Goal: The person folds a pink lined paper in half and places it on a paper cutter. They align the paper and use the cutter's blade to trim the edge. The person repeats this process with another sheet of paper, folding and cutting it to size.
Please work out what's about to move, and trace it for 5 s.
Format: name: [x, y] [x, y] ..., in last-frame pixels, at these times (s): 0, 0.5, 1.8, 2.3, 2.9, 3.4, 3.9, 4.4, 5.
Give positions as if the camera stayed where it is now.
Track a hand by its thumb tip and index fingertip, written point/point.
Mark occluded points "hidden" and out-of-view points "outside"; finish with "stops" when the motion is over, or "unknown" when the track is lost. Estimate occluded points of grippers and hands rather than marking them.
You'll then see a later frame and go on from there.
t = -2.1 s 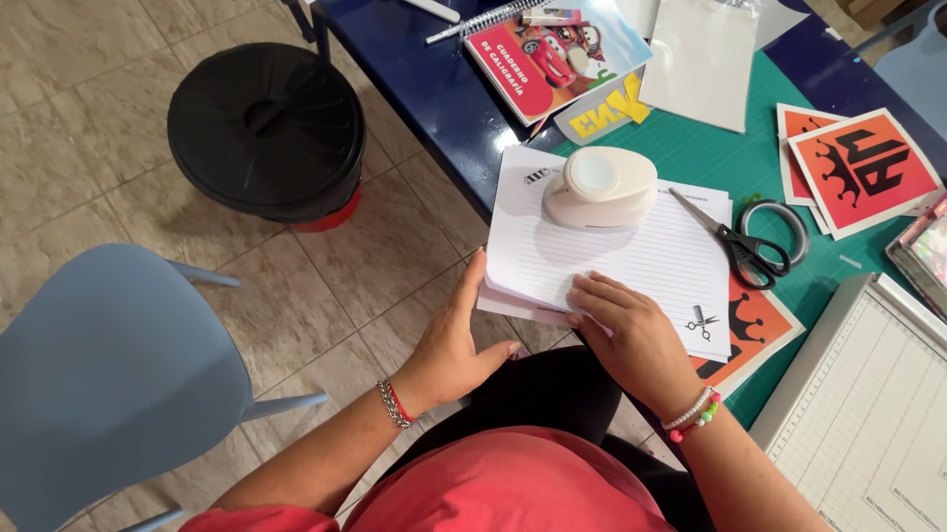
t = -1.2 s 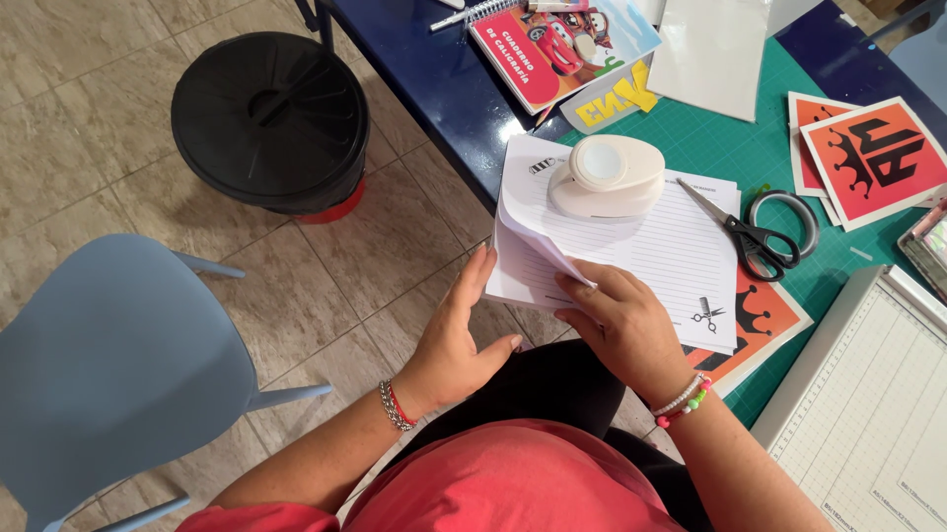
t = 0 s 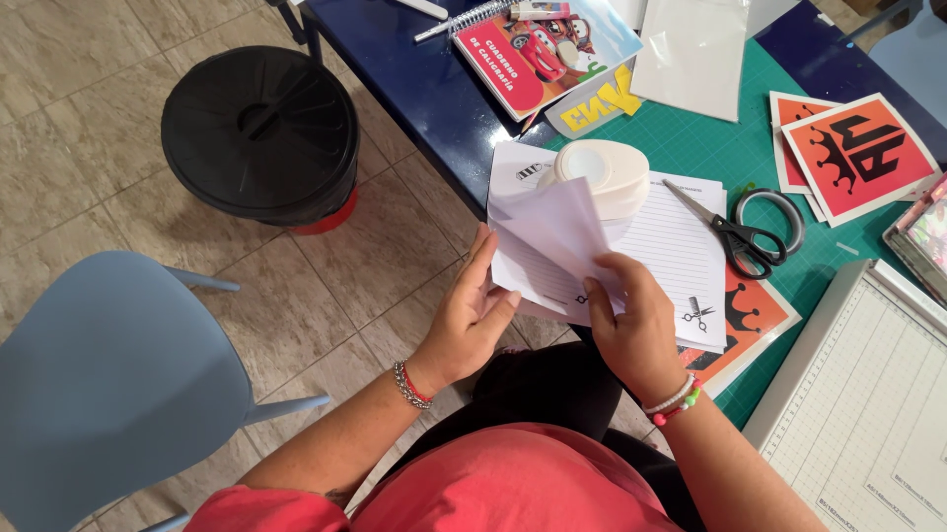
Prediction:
white craft paper punch: [604, 176] [604, 176] [604, 176] [620, 118] [555, 216] [565, 225] [537, 186] stops
full-size pinkish lined sheets: [604, 248] [612, 250] [633, 253] [619, 235] [628, 190] [636, 180] [695, 209] [761, 352] outside
left hand: [515, 301]/[490, 235] [522, 293]/[493, 232] [582, 244]/[588, 135] [610, 131]/[613, 80] [556, 221]/[582, 163] [579, 222]/[603, 175] [601, 202]/[636, 207] [716, 280]/[733, 269] outside
right hand: [588, 281]/[595, 264] [550, 310]/[561, 284] [572, 302]/[567, 263] [635, 268]/[618, 229] [648, 252]/[650, 233] [652, 249]/[654, 233] [718, 287]/[733, 240] [878, 470]/outside outside

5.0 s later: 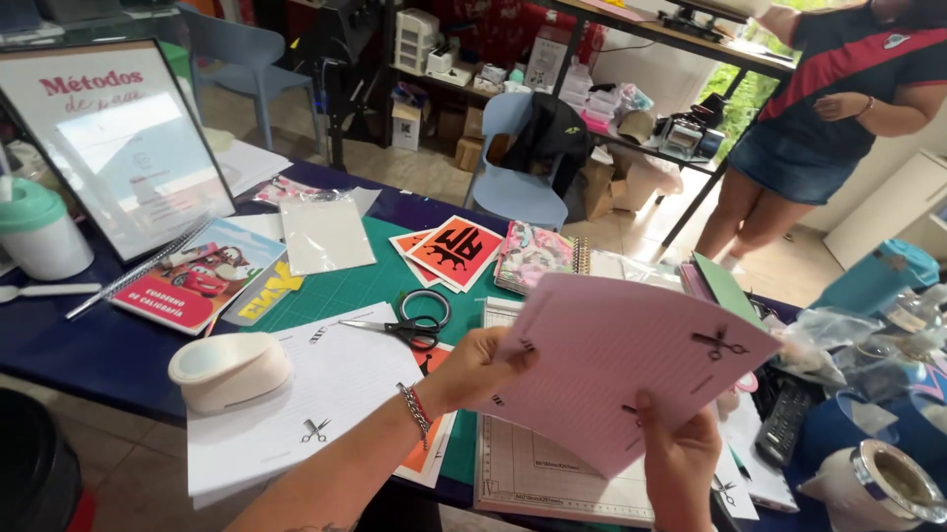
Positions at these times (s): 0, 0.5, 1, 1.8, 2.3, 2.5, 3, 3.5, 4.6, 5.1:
full-size pinkish lined sheets: [621, 366] [629, 353] [646, 357] [610, 372] [635, 378] [635, 382] [632, 380] [629, 386] [632, 414] [623, 410]
half-size lined sheet: hidden hidden hidden hidden [422, 424] [422, 424] [433, 421] [432, 418] [496, 399] [514, 408]
left hand: [535, 356]/[515, 373] [540, 369]/[539, 380] [544, 391]/[535, 401] [455, 359]/[461, 357] [430, 492]/[436, 457] [421, 489]/[427, 459] [417, 484]/[423, 442] [420, 462]/[412, 461] [570, 455]/[571, 468] [571, 433]/[572, 404]
right hand: [646, 397]/[657, 401] [642, 399]/[658, 397] [634, 414]/[660, 401] [636, 458]/[639, 431] [650, 439]/[656, 452] [649, 440]/[662, 443] [647, 442]/[666, 417] [641, 443]/[659, 418] [583, 490]/[583, 464] [597, 499]/[597, 485]

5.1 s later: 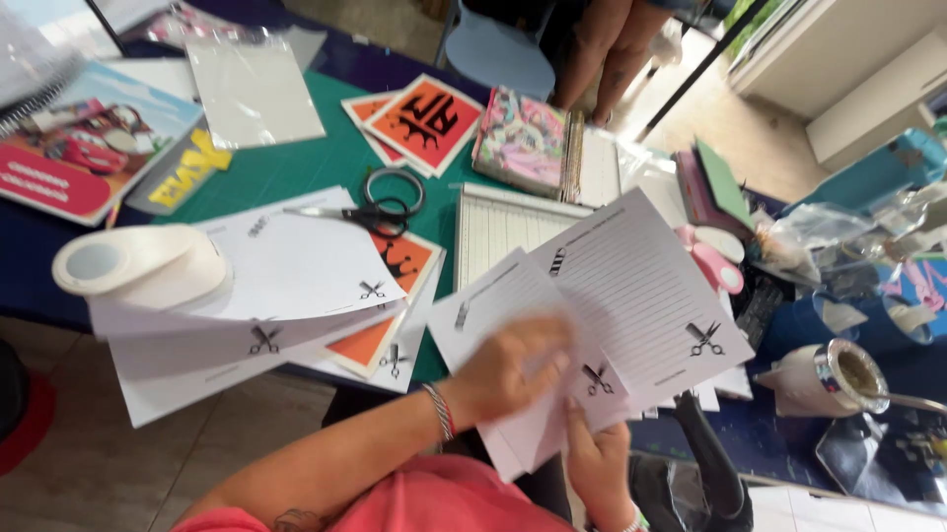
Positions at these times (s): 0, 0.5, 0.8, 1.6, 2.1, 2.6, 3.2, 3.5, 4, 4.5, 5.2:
full-size pinkish lined sheets: [607, 318] [619, 284] [605, 290] [629, 316] [608, 323] [612, 312] [635, 307] [596, 314] [577, 300] [573, 301] [583, 308]
half-size lined sheet: [496, 325] [555, 353] [555, 349] [551, 304] [553, 327] [573, 316] [590, 298] [563, 327] [519, 294] [510, 297] [534, 304]
left hand: [556, 350]/[560, 319] [511, 301]/[520, 296] [492, 319]/[507, 303] [545, 254]/[560, 261] [568, 285]/[569, 288] [561, 287]/[567, 279] [565, 257]/[560, 270] [559, 265]/[557, 276] [459, 304]/[464, 268] [466, 323]/[461, 323] [472, 330]/[471, 320]
right hand: [572, 403]/[572, 388] [617, 367]/[631, 334] [622, 371]/[679, 336] [646, 362]/[755, 363] [562, 334]/[602, 322] [544, 332]/[552, 334] [565, 320]/[597, 314] [610, 299]/[633, 247] [591, 280]/[589, 270] [588, 293]/[584, 257] [620, 291]/[626, 242]

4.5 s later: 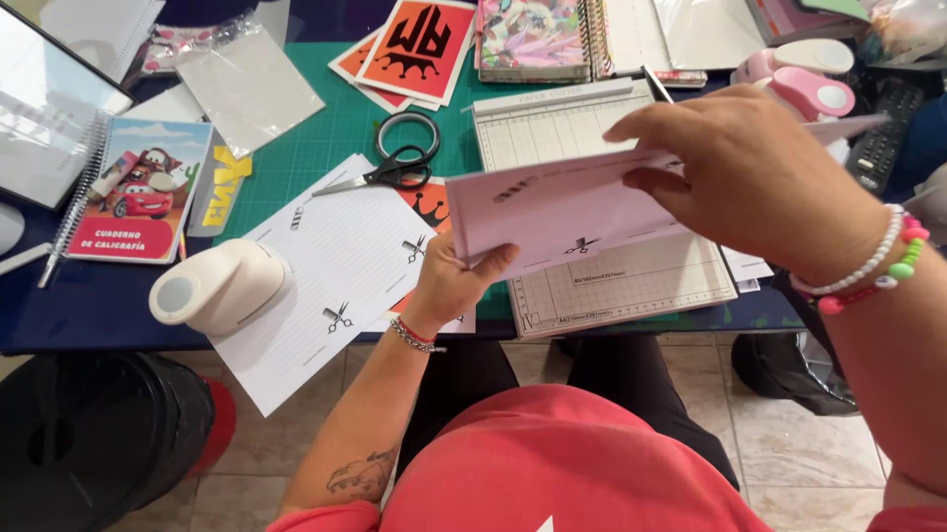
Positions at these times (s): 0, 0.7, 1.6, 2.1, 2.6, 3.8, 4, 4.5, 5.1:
full-size pinkish lined sheets: [621, 192] [635, 196] [632, 211] [617, 201] [608, 212] [657, 216] [651, 211] [601, 186] [623, 170]
half-size lined sheet: [533, 214] [546, 217] [539, 203] [532, 202] [522, 222] [564, 253] [549, 240] [502, 192] [510, 210]
left hand: [512, 250]/[509, 252] [521, 256]/[518, 245] [516, 252]/[504, 248] [516, 251]/[499, 235] [517, 248]/[503, 225] [524, 262]/[517, 246] [519, 259]/[510, 243] [503, 239]/[487, 210] [503, 249]/[498, 225]
right hand: [634, 178]/[618, 137] [672, 164]/[664, 100] [682, 161]/[658, 150] [669, 166]/[646, 161] unknown

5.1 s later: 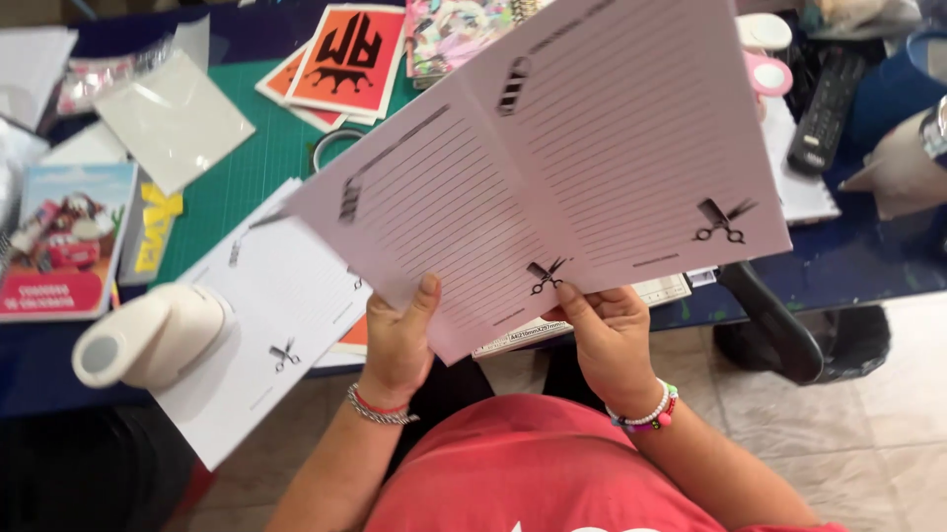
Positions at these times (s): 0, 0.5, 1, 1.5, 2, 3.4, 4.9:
full-size pinkish lined sheets: [547, 177] [525, 176] [507, 195] [499, 196] [507, 184] [498, 199] [512, 182]
half-size lined sheet: [436, 229] [427, 233] [419, 247] [419, 247] [412, 251] [392, 292] [413, 267]
left hand: [431, 272]/[424, 246] [429, 275]/[424, 252] [415, 281]/[412, 263] [419, 292]/[422, 283] [409, 303]/[417, 310] [386, 334]/[356, 299] [407, 313]/[370, 283]
right hand: [565, 288]/[566, 284] [557, 301]/[594, 268] [542, 295]/[549, 257] [542, 285]/[551, 252] [542, 294]/[558, 284] [571, 321]/[583, 326] [560, 313]/[566, 305]

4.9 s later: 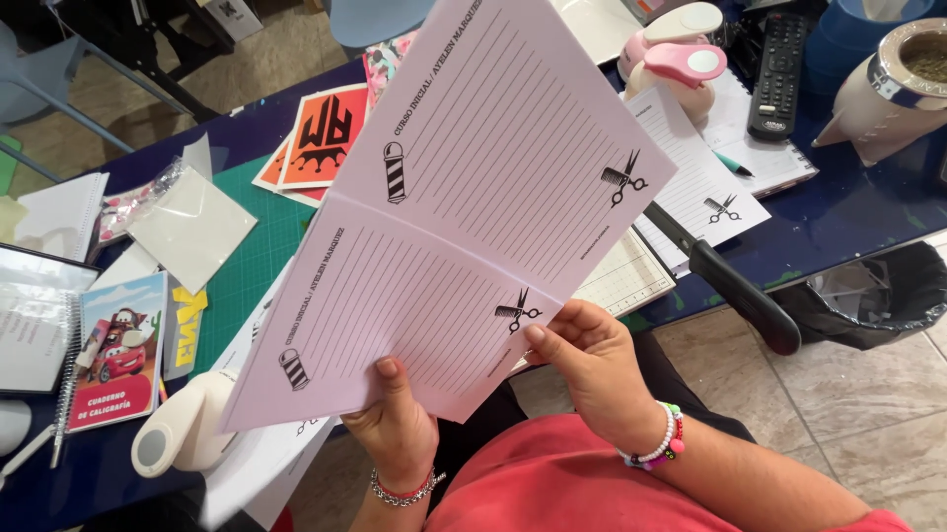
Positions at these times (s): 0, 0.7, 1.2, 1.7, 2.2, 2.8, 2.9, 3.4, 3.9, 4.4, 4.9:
full-size pinkish lined sheets: [459, 222] [504, 210] [487, 253] [486, 258] [500, 237] [509, 238] [510, 236] [510, 215] [486, 185] [527, 232] [521, 215]
half-size lined sheet: [385, 318] [422, 300] [455, 341] [449, 342] [457, 308] [469, 301] [469, 298] [443, 271] [411, 256] [447, 289] [440, 284]
left hand: [387, 361]/[352, 340] [362, 331]/[368, 317] [327, 325]/[362, 261] [368, 285]/[389, 285] [310, 377]/[292, 303] [314, 368]/[292, 307] [317, 361]/[296, 308] [389, 356]/[375, 312] [400, 295]/[408, 280] [432, 322]/[434, 301] [431, 323]/[416, 299]
right hand: [532, 332]/[537, 323] [559, 313]/[571, 318] [584, 307]/[585, 293] [569, 323]/[572, 315] [579, 303]/[579, 287] [584, 302]/[582, 278] [584, 303]/[582, 277] [562, 294]/[577, 299] [536, 258]/[552, 242] [517, 285]/[549, 244] [500, 272]/[520, 254]

